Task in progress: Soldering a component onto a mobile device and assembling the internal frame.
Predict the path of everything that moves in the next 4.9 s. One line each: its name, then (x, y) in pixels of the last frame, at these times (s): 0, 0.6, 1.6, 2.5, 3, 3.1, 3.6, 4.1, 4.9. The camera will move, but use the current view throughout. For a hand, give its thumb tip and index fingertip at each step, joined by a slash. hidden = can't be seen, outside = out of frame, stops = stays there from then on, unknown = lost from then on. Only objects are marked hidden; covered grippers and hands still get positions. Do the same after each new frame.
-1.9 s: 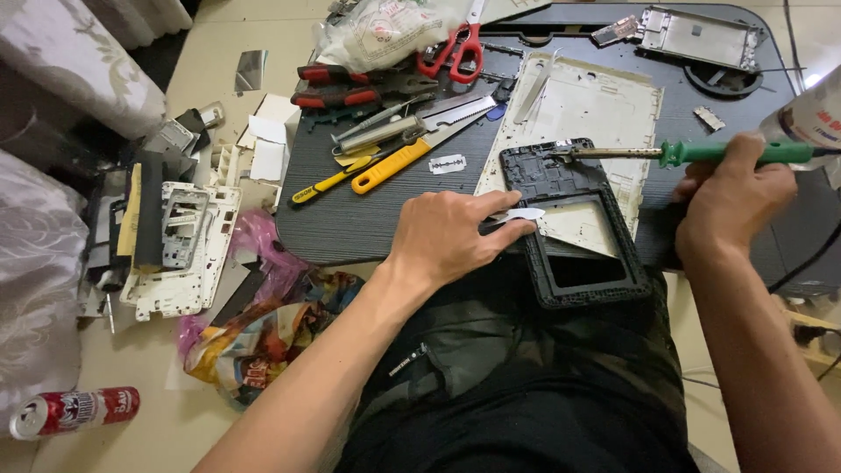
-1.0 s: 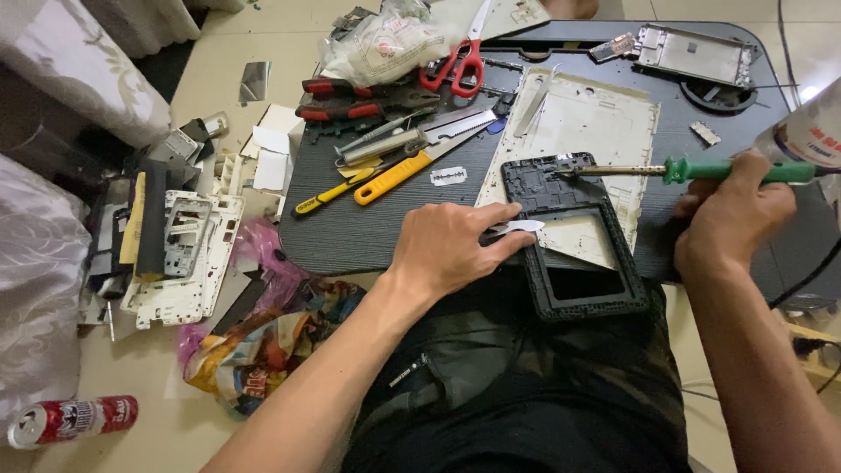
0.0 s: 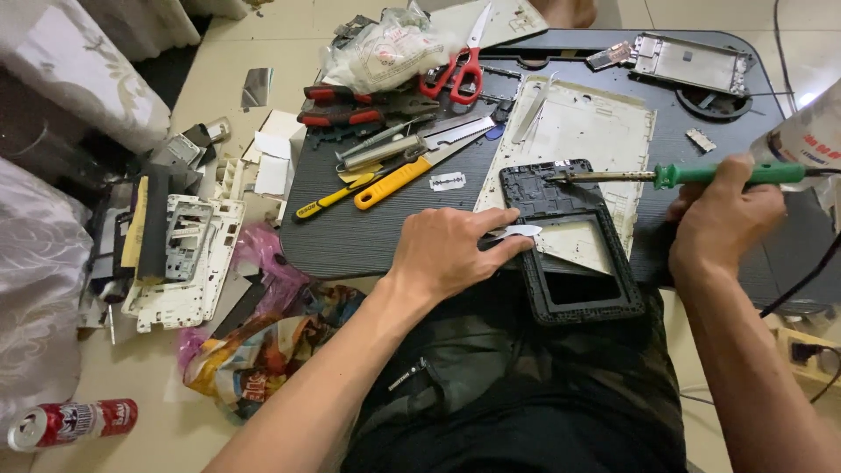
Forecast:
right hand: (742, 159)/(710, 182) (738, 159)/(715, 178) (743, 162)/(729, 180) (738, 153)/(747, 173) (723, 149)/(733, 165) (729, 150)/(735, 168) (743, 151)/(747, 171) (731, 151)/(733, 163) (739, 152)/(743, 170)

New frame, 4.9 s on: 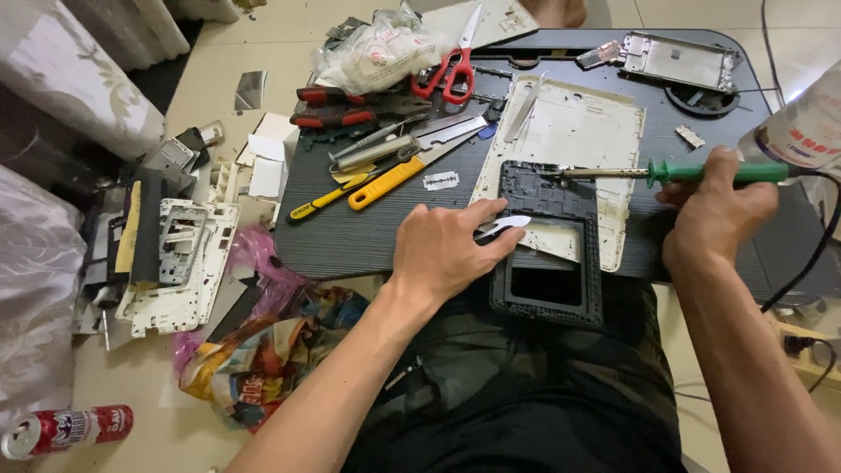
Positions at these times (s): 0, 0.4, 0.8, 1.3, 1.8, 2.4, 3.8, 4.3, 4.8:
right hand: (728, 149)/(733, 166) (733, 149)/(738, 167) (720, 153)/(730, 164) (709, 156)/(724, 164) (735, 154)/(739, 170) (723, 152)/(732, 166) (740, 153)/(742, 169) (735, 146)/(733, 165) (736, 146)/(737, 162)

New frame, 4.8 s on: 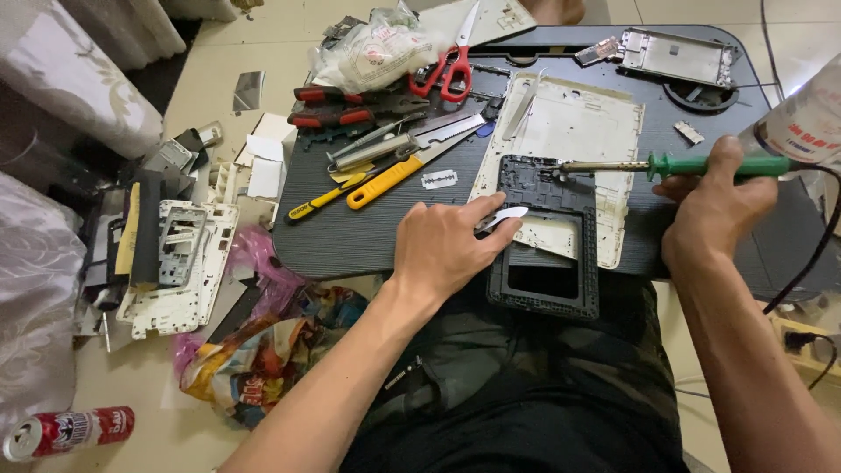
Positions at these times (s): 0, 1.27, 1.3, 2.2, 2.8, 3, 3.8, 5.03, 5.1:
small silver metal tweezers: (502, 215) (502, 216) (502, 216) (505, 204) stops
left hand: (513, 219)/(493, 199) (512, 220)/(494, 200) (512, 221)/(494, 199) (516, 209)/(494, 201) (510, 206)/(494, 201) stops
right hand: (734, 141)/(735, 157) (725, 135)/(726, 158) (724, 135)/(726, 157) (720, 139)/(723, 159) (728, 140)/(728, 155) (734, 142)/(726, 164) (717, 140)/(716, 155) (734, 145)/(735, 159) (734, 143)/(732, 159)

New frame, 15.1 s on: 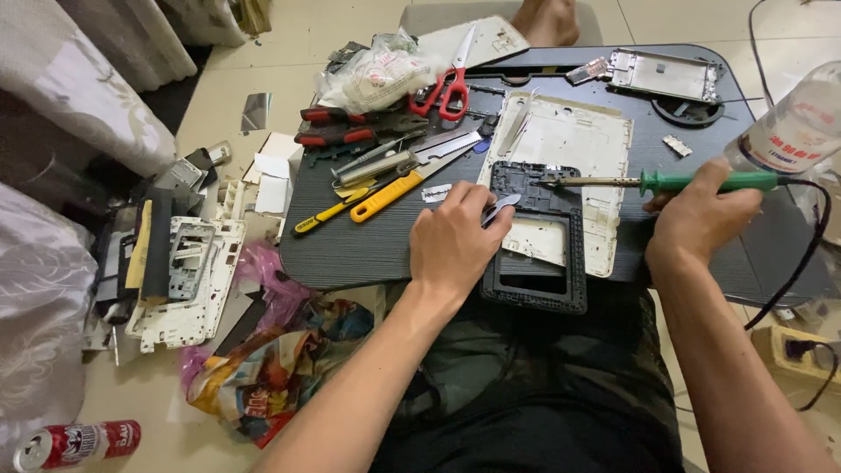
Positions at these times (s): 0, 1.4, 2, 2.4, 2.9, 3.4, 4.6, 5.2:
right hand: (726, 162)/(721, 175) (704, 168)/(709, 176) (718, 167)/(719, 176) (729, 162)/(724, 174) (717, 152)/(716, 165) (717, 152)/(719, 162) (712, 152)/(712, 166) (716, 145)/(717, 163)

